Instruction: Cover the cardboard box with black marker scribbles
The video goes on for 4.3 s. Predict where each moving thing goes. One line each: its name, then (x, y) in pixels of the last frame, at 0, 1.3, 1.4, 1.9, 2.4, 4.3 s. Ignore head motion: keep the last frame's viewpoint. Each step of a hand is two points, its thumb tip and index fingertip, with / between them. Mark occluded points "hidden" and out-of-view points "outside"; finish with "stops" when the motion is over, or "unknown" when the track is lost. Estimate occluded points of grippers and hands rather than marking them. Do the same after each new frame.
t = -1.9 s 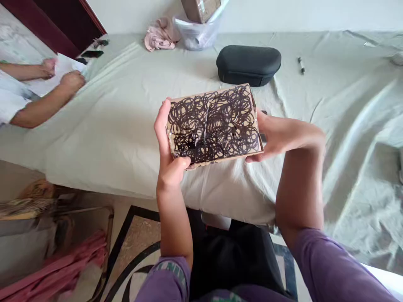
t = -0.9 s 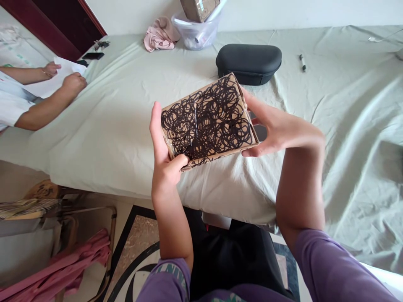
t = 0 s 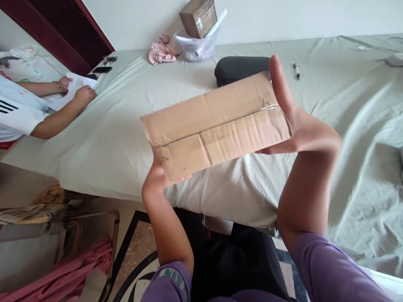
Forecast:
cardboard box with black scribbles: (217, 126) (244, 115) (250, 111) (281, 95) (276, 100) (268, 126)
left hand: (194, 176)/(159, 129) (199, 183)/(189, 127) (195, 151)/(189, 98) (239, 135)/(226, 49) (230, 147)/(219, 47) (237, 145)/(272, 81)

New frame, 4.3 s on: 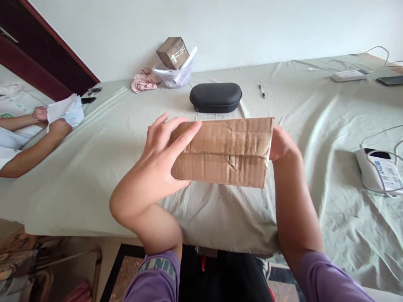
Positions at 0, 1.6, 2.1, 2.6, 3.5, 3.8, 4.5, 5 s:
cardboard box with black scribbles: (224, 152) (225, 118) (220, 119) (182, 120) (192, 136) (209, 163) (201, 158) (200, 157)
thick black marker: (210, 166) (210, 166) (210, 166) (210, 166) (273, 125) (262, 156) (229, 167) (225, 162)
left hand: (195, 174)/(203, 123) (193, 167)/(180, 90) (199, 156)/(175, 83) (181, 154)/(148, 96) (185, 166)/(162, 108) (194, 153)/(184, 126) (182, 129)/(177, 131) (180, 131)/(176, 131)

